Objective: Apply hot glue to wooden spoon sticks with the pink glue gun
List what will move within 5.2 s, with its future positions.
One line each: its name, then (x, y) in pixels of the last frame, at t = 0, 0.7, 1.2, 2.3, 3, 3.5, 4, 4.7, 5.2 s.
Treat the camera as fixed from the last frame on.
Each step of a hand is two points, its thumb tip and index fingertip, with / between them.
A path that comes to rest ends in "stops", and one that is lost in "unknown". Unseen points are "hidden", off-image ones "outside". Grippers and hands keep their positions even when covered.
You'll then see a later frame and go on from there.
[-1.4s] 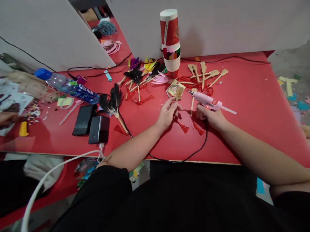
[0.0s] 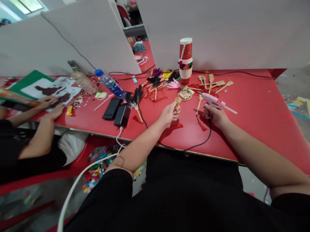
wooden spoon stick with red tassel: (175, 108) (174, 118) (177, 114) (183, 119) (184, 119) (183, 119) (183, 116) (179, 120) (176, 116)
pink hot glue gun: (211, 99) (213, 103) (212, 104) (201, 114) (204, 113) (201, 115) (205, 117) (201, 114) (207, 112)
left hand: (177, 97)/(175, 108) (175, 105)/(175, 116) (180, 108)/(177, 117) (185, 115)/(185, 123) (186, 114)/(187, 122) (188, 116)/(189, 120) (184, 114)/(186, 120) (185, 118)/(183, 124) (179, 113)/(181, 121)
right hand: (202, 104)/(206, 107) (204, 106)/(208, 107) (203, 109)/(207, 109) (193, 121)/(193, 116) (192, 118)/(196, 117) (195, 120)/(198, 118) (195, 127)/(198, 115) (194, 122)/(195, 117) (197, 120)/(202, 119)

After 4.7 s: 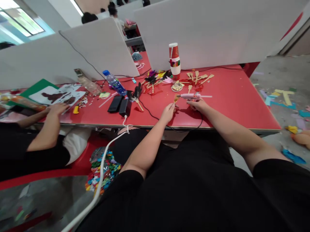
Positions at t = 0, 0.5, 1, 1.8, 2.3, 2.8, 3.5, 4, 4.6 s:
pink hot glue gun: (191, 97) (194, 93) (198, 90) (195, 95) (190, 100) (190, 100) (190, 100) (190, 100) (192, 98)
left hand: (179, 101)/(178, 108) (173, 96)/(175, 104) (176, 101)/(178, 106) (180, 102)/(181, 109) (178, 101)/(178, 110) (178, 101)/(178, 110) (179, 102)/(178, 111) stops
right hand: (186, 103)/(187, 101) (187, 99)/(192, 101) (193, 91)/(195, 96) (187, 101)/(192, 103) (182, 104)/(188, 105) unknown

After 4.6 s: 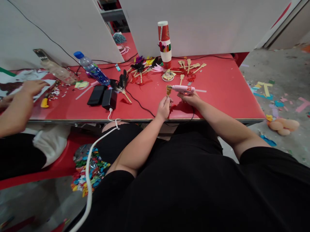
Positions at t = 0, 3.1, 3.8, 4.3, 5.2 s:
right hand: (175, 94)/(180, 98) (175, 94)/(174, 90) (177, 93)/(176, 89) unknown

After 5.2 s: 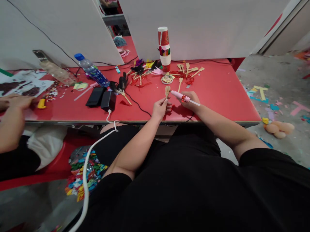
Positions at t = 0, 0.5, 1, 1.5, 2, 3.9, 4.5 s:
left hand: (169, 97)/(170, 97) (167, 96)/(171, 96) (167, 95)/(172, 98) (170, 94)/(172, 100) (170, 94)/(173, 100) (169, 95)/(172, 101) (168, 95)/(172, 103)

